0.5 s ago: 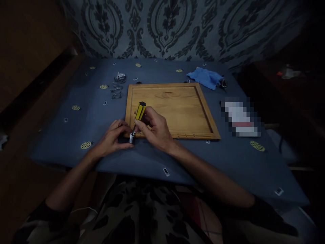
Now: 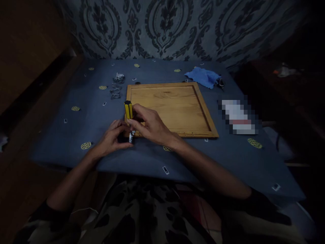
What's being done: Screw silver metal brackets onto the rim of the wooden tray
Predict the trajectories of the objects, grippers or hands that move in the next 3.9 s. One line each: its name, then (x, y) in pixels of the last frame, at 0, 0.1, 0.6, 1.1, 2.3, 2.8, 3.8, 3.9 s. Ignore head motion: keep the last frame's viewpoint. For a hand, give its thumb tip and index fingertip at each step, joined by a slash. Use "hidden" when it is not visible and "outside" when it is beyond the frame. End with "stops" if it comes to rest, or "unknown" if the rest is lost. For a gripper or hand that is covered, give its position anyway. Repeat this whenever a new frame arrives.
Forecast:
yellow and black screwdriver: (129, 116) (130, 115) (127, 117) (122, 114) (131, 113) (130, 115) (123, 113) (123, 113)
right hand: (127, 119)/(133, 121) (127, 118)/(134, 120) (123, 122)/(127, 117) (117, 118)/(123, 117) (121, 116)/(133, 114) (119, 118)/(132, 117) (118, 116)/(128, 118) (118, 117)/(128, 118)

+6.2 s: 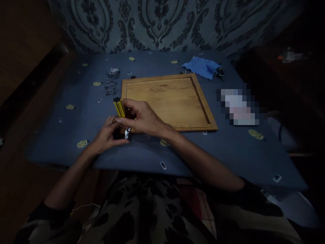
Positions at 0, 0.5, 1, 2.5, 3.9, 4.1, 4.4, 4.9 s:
yellow and black screwdriver: (122, 114) (122, 114) (129, 104) (123, 115) hidden hidden (122, 115) (125, 110)
right hand: (116, 118)/(124, 116) (114, 119)/(126, 119) (115, 109)/(124, 110) (112, 120)/(128, 118) unknown

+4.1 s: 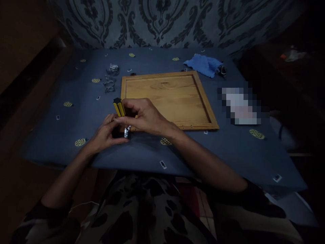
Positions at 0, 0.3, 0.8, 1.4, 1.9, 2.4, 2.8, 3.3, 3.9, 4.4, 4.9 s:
yellow and black screwdriver: hidden (122, 113) (125, 107) (122, 112) (123, 112) (125, 109) (124, 111) (121, 113) (125, 107) (124, 110) (122, 110)

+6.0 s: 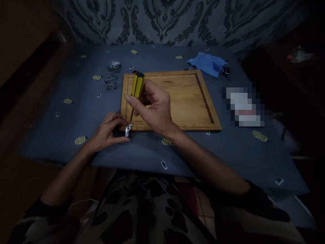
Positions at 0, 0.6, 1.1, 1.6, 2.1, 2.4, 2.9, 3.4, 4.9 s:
yellow and black screwdriver: (135, 96) (140, 96) (143, 98) (129, 113) (129, 113) (129, 113) (136, 109) (135, 110) (136, 96)
right hand: (121, 94)/(133, 99) (131, 95)/(143, 103) (135, 95)/(143, 102) (121, 111)/(134, 117) (121, 112)/(132, 117) (121, 113)/(130, 117) (128, 108)/(133, 112) (127, 109)/(134, 115) (122, 97)/(136, 107)

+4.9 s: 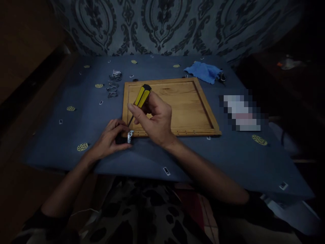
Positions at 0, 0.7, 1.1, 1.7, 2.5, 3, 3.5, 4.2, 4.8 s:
yellow and black screwdriver: (138, 104) (132, 115) (126, 120) (135, 116) (133, 114) (131, 115) (123, 116) (133, 113) (129, 118)
right hand: (125, 106)/(138, 115) (123, 115)/(136, 121) (120, 124)/(122, 124) (124, 116)/(133, 118) (124, 113)/(137, 121) (121, 117)/(135, 123) (113, 119)/(128, 123) (124, 113)/(138, 120) (121, 119)/(136, 124)

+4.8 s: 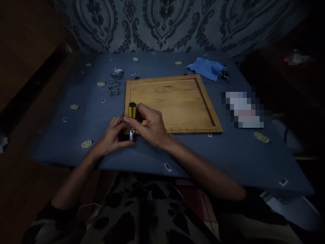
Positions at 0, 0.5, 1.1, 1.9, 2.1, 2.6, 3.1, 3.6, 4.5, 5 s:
yellow and black screwdriver: (132, 116) (130, 117) (129, 121) (135, 113) (134, 114) (133, 115) (127, 118) (131, 120) (140, 104) (141, 112)
right hand: (124, 117)/(139, 121) (123, 118)/(130, 122) (119, 124)/(134, 125) (123, 113)/(139, 119) (123, 116)/(140, 121) (123, 117)/(138, 122) (121, 124)/(124, 121) (125, 125)/(127, 127) (131, 107)/(133, 107) (133, 114)/(138, 119)

